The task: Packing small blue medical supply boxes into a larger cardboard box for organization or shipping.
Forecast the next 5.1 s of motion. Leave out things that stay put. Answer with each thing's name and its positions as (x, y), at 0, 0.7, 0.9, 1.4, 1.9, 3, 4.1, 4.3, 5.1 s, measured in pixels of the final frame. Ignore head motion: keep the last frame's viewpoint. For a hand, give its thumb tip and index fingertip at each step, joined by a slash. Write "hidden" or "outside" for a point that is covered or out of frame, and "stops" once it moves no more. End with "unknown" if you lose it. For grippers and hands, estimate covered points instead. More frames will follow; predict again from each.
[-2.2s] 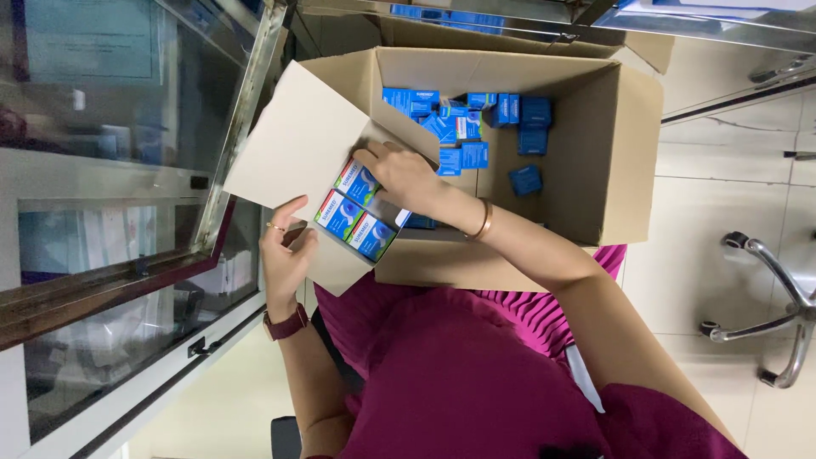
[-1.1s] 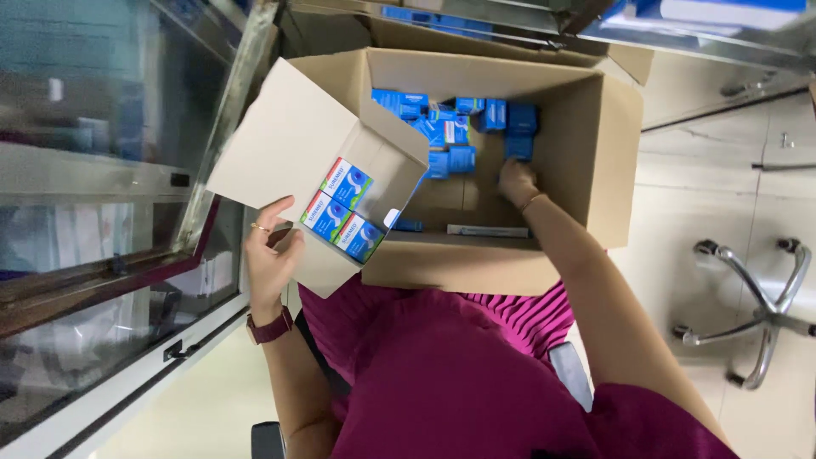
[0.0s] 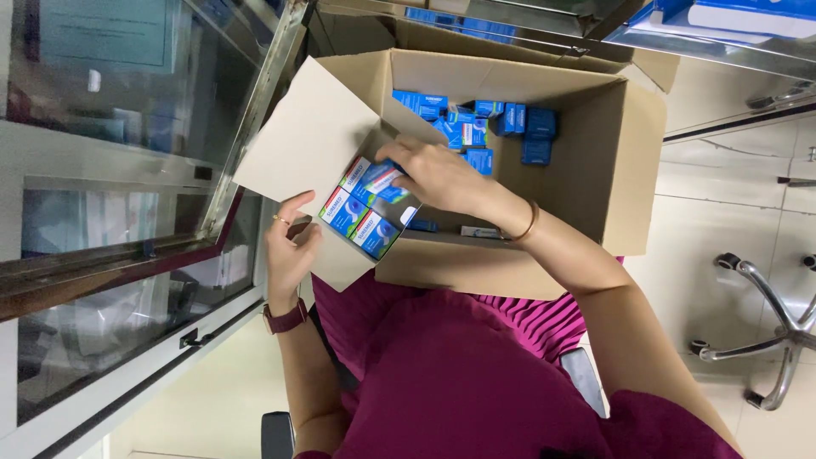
small blue medical box: (385, 182) (396, 205) stops
small blue medical box: hidden hidden hidden hidden (465, 175) (389, 164) (384, 148) stops
small blue medical box: (456, 166) (456, 166) (456, 166) (456, 166) (456, 166) (456, 166) (456, 166) (456, 166) (483, 184)
right hand: (396, 184)/(382, 158) (399, 193)/(402, 181) (454, 237)/(447, 230) (392, 184)/(384, 155) (482, 197)/(457, 161) (387, 194)/(399, 150) (481, 147)/(488, 146) (464, 180)/(471, 146) (503, 191)/(462, 162)

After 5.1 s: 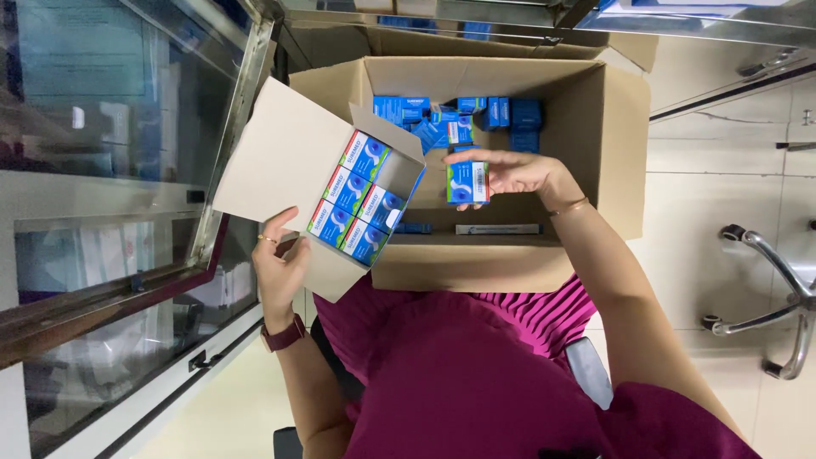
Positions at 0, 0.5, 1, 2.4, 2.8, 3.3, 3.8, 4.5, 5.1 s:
small blue medical box: (468, 182) (424, 206) (390, 181) (399, 166) (403, 171) (396, 170) stops
small blue medical box: (465, 159) (465, 159) (465, 159) (465, 159) (465, 159) (462, 158) (459, 179) (357, 217) (345, 212)
right hand: (488, 187)/(446, 162) (437, 209)/(427, 184) (381, 167)/(384, 163) (384, 166)/(433, 120) (403, 158)/(430, 134) (461, 180)/(466, 140) (460, 181)/(454, 164) (368, 222)/(357, 195) (367, 212)/(342, 191)

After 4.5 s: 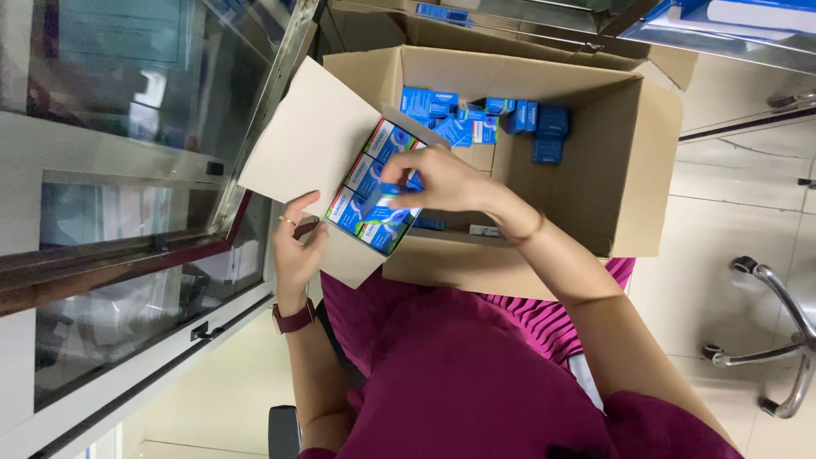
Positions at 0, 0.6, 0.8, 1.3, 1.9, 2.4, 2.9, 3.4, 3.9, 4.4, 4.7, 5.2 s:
small blue medical box: (384, 204) (370, 199) (351, 212) stops
small blue medical box: hidden hidden hidden hidden (445, 128) (472, 176) (386, 175) (371, 173) (389, 138) stops
small blue medical box: (552, 119) (552, 119) (552, 119) (552, 119) (552, 119) (552, 119) (552, 119) (552, 119) (552, 119) (550, 119) (546, 127) (544, 136)
right hand: (396, 210)/(388, 181) (394, 200)/(372, 177) (381, 203)/(351, 189) (414, 234)/(403, 216) (439, 155)/(439, 146) (483, 194)/(485, 176) (397, 210)/(394, 194) (378, 210)/(389, 152) (418, 224)/(406, 195) (551, 142)/(559, 109) (548, 142)/(553, 119) (543, 145)/(545, 135)

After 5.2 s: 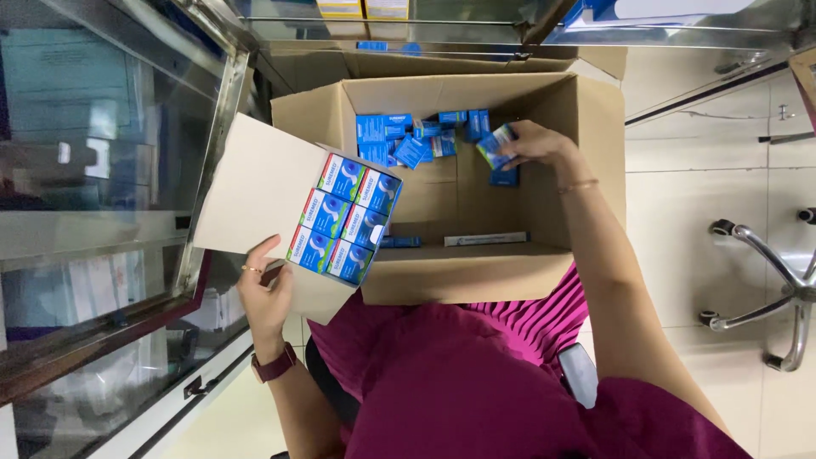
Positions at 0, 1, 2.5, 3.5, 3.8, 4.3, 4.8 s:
small blue medical box: (497, 147) (324, 227) (324, 217) stops
small blue medical box: hidden (488, 166) (488, 166) (495, 162) (450, 218) (328, 255) (345, 257)
right hand: (497, 156)/(499, 145) (338, 250)/(320, 209) (391, 212)/(387, 202) (500, 161)/(500, 144) (459, 207)/(438, 181) (344, 243)/(347, 223) (360, 250)/(357, 230)

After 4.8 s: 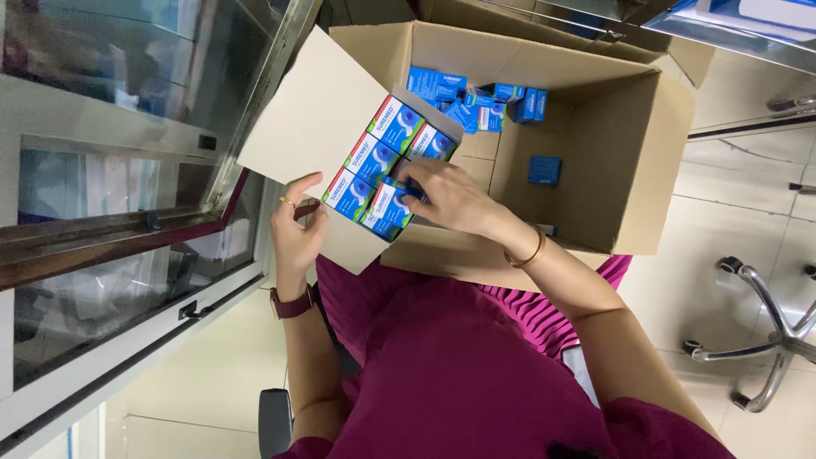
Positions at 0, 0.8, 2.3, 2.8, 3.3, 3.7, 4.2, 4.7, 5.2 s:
small blue medical box: (393, 204) (383, 218) stops
small blue medical box: (544, 170) (544, 170) (432, 177) (423, 152) (424, 156) (424, 158) (413, 171) (407, 188) (410, 188)
right hand: (404, 202)/(405, 181) (399, 214)/(404, 201) (443, 212)/(425, 150) (436, 176)/(423, 166) (436, 182)/(435, 157) (425, 185)/(437, 129) (413, 201)/(424, 142) (410, 201)/(422, 171) (536, 109)/(557, 85)

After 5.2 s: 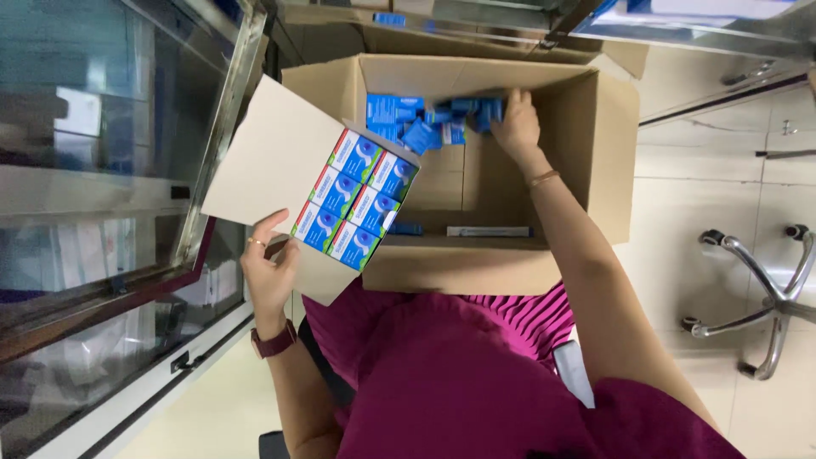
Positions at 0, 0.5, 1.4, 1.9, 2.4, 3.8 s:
small blue medical box: (491, 113) (492, 131) (385, 196) (384, 181) stops
right hand: (491, 118)/(507, 94) (493, 147)/(500, 112) (376, 221)/(378, 173) (376, 196)/(387, 157) (380, 197)/(386, 159) (375, 203)/(381, 148)

